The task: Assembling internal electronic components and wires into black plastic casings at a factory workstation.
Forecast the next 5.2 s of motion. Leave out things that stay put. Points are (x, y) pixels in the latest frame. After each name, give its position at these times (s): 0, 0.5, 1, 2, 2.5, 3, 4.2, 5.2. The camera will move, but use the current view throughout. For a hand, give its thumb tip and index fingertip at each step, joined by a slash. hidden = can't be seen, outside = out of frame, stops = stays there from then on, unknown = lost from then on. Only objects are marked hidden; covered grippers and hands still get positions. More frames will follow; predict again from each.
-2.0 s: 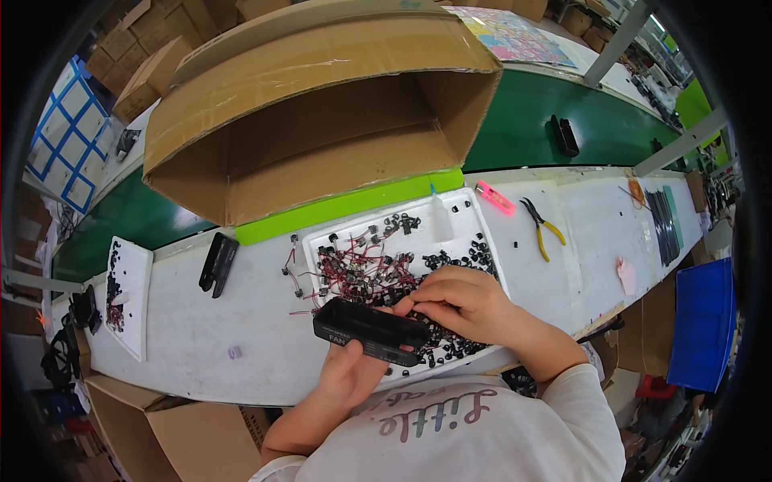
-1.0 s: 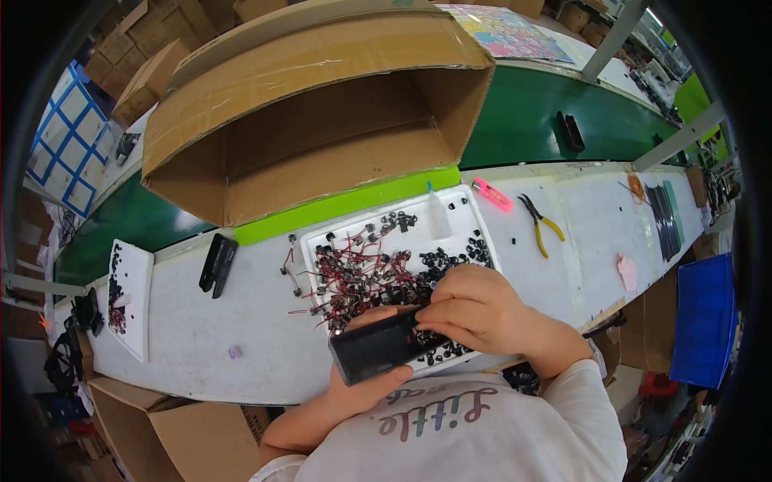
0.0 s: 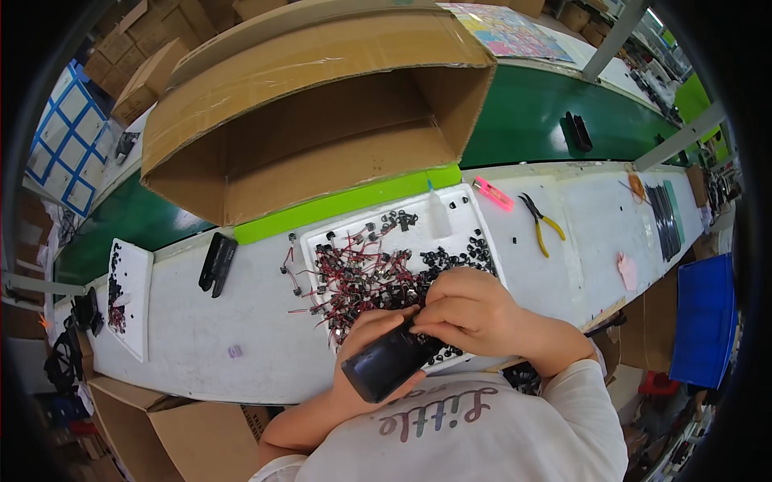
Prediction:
black plastic casing: (390, 360) (387, 357) (375, 333) (375, 339) (386, 343) (387, 346) (344, 323) (349, 300)
white glue bottle with blue tip: (438, 213) (438, 213) (438, 213) (477, 355) (497, 357) (492, 360) (460, 229) (448, 232)
left hand: (424, 373)/(400, 317) (419, 380)/(402, 319) (387, 354)/(383, 307) (381, 364)/(378, 312) (393, 369)/(393, 318) (392, 373)/(392, 317) (372, 359)/(332, 290) (348, 315)/(348, 300)
right hand: (422, 328)/(425, 320) (430, 326)/(437, 307) (471, 224)/(451, 209) (440, 367)/(445, 341) (459, 373)/(462, 347) (454, 382)/(455, 350) (457, 233)/(443, 224) (398, 260)/(382, 250)

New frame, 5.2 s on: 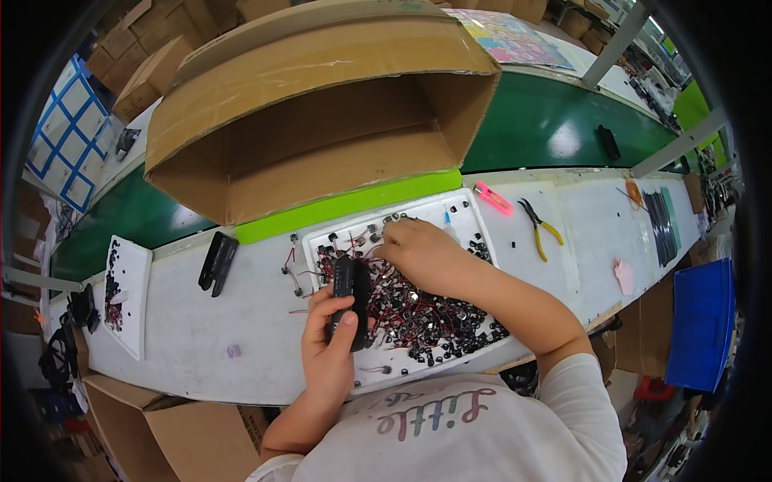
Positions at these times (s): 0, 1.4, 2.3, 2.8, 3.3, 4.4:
black plastic casing: (351, 301) (365, 298) (394, 314) (395, 311) (396, 309) (402, 307)
small component with red wires: hidden (394, 296) (415, 303) (406, 290) (406, 288) hidden
left hand: (350, 315)/(350, 302) (373, 320)/(371, 304) (376, 319)/(382, 289) (366, 312)/(384, 283) (373, 314)/(384, 282) (388, 316)/(389, 282)
right hand: (399, 262)/(383, 252) (416, 294)/(409, 290) (431, 306)/(424, 295) (420, 294)/(422, 282) (418, 295)/(425, 286) (417, 300)/(417, 296)

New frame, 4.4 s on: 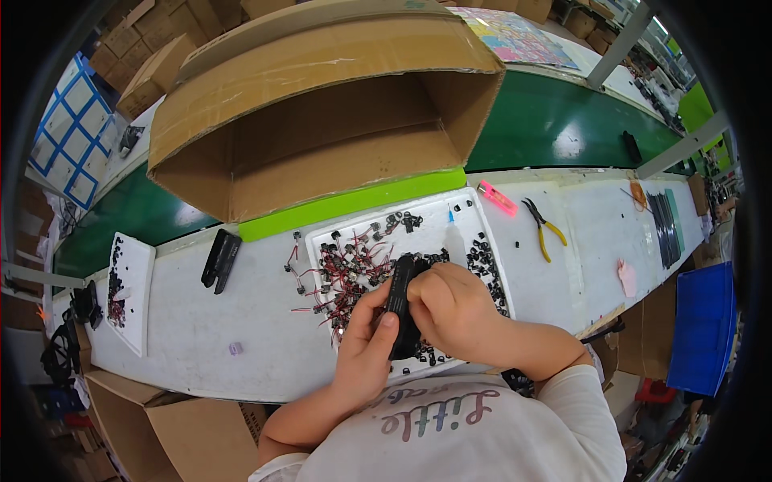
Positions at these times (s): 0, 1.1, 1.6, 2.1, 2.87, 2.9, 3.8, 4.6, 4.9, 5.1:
black plastic casing: (404, 306) (397, 314) (608, 226) (546, 139) stops
black plastic casing: (221, 260) (221, 260) (230, 253) hidden hidden hidden (389, 310) (389, 305) (385, 294) (385, 302)
left hand: (390, 315)/(392, 281) (373, 290)/(399, 269) (253, 267)/(225, 239) (221, 270)/(199, 248) (287, 309)/(297, 294) (297, 310)/(310, 298) (361, 308)/(398, 290) (373, 322)/(401, 288) (382, 320)/(401, 289) (396, 337)/(393, 294)
right hand: (419, 299)/(419, 295) (437, 292)/(438, 274) (488, 265)/(492, 255) (470, 178)/(478, 177) (436, 288)/(438, 277) (436, 289)/(439, 277) (426, 308)/(422, 296) (436, 298)/(437, 287) (431, 325)/(433, 314) (425, 329)/(427, 318)

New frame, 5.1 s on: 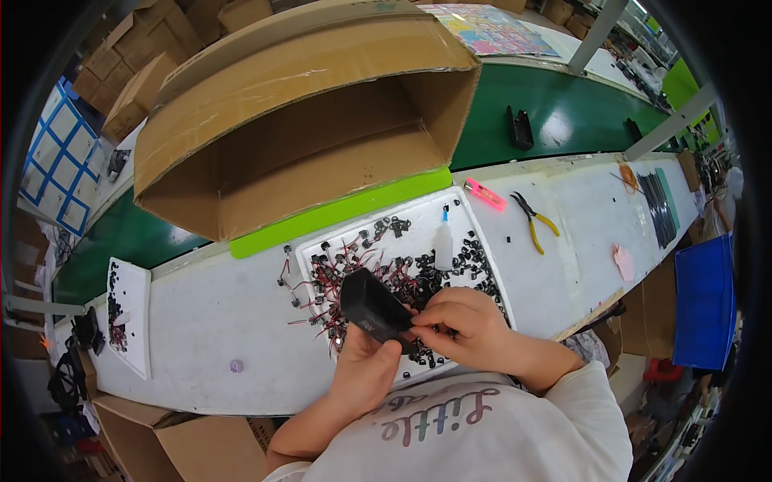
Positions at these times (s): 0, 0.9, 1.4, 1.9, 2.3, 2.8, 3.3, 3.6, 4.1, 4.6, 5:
black plastic casing: (378, 310) (382, 329) (375, 321) (368, 310) (368, 313) (371, 319) (363, 319) (369, 338) (359, 325) (374, 326) (379, 324)
white glue bottle with blue tip: (443, 242) (443, 242) (443, 242) (448, 249) (495, 326) (470, 360) (481, 353) (446, 215) (436, 221) stops
left hand: (392, 343)/(386, 300) (419, 354)/(397, 313) (409, 356)/(378, 304) (372, 336)/(379, 302) (379, 342)/(382, 300) (386, 353)/(391, 311) (388, 353)/(374, 309) (395, 359)/(359, 302) (331, 340)/(337, 297) (368, 342)/(364, 293) (382, 339)/(380, 295)
right hand: (421, 332)/(421, 321) (411, 323)/(414, 317) (421, 318)/(428, 309) (454, 254)/(444, 242) (463, 344)/(459, 316) (434, 374)/(436, 341) (443, 359)/(448, 328) (460, 230)/(434, 213) (436, 280)/(431, 271) (429, 260)/(427, 256) (422, 286)/(422, 283)

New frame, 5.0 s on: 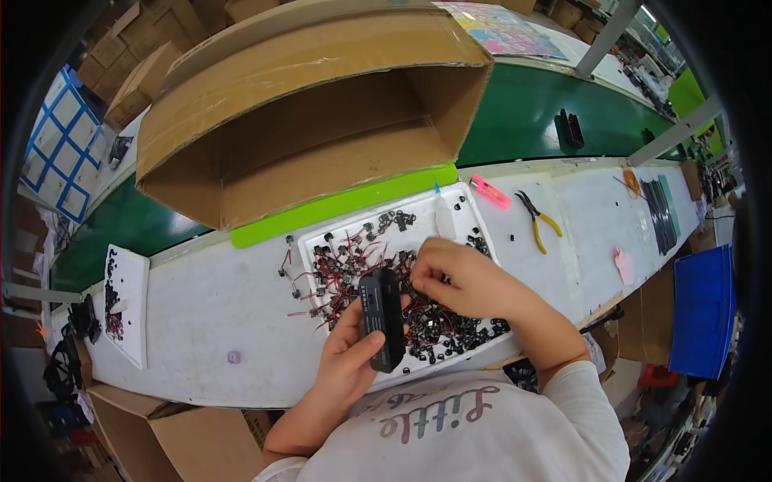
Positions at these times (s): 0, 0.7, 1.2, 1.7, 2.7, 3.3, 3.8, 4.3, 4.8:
black plastic casing: (382, 318) (395, 325) (405, 328) (406, 327) (394, 334) (400, 338) (379, 327) (373, 322) (375, 313)
white glue bottle with blue tip: (444, 217) (444, 217) (444, 217) (444, 217) (476, 315) (467, 351) (445, 213) stops
left hand: (385, 333)/(383, 288) (393, 344)/(395, 296) (421, 366)/(392, 295) (418, 361)/(392, 303) (398, 360)/(394, 299) (405, 367)/(399, 305) (382, 354)/(376, 295) (376, 343)/(370, 290) (379, 331)/(372, 282)
right hand: (425, 281)/(426, 278) (423, 301)/(421, 289) (412, 324)/(414, 311) (408, 321)/(421, 314) (434, 319)/(447, 299) (423, 363)/(433, 331) (461, 231)/(437, 211) (421, 267)/(414, 260) (418, 276)/(422, 271)

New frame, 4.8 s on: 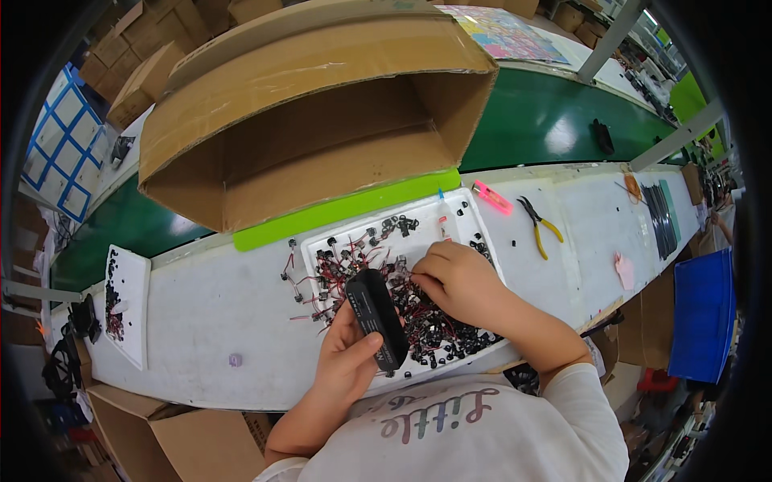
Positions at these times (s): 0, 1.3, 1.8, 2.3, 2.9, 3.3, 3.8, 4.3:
black plastic casing: (376, 318) (399, 347) (402, 344) (402, 340) (402, 330) (427, 308) (508, 147) (516, 187)
small component with red wires: (407, 277) (397, 313) (401, 315) (398, 311) (411, 309) (423, 282) hidden hidden
left hand: (381, 335)/(374, 287) (377, 351)/(409, 317) (381, 348)/(412, 318) (381, 346)/(408, 315) (379, 332)/(413, 304) (398, 325)/(424, 287) (335, 335)/(352, 305) (164, 430)/(150, 439)
right hand: (420, 281)/(424, 276) (415, 319)/(426, 320) (419, 322)/(430, 322) (412, 321)/(419, 321) (425, 342)/(429, 307) (460, 355)/(458, 343) (500, 161)/(504, 157) (488, 158)/(486, 151)

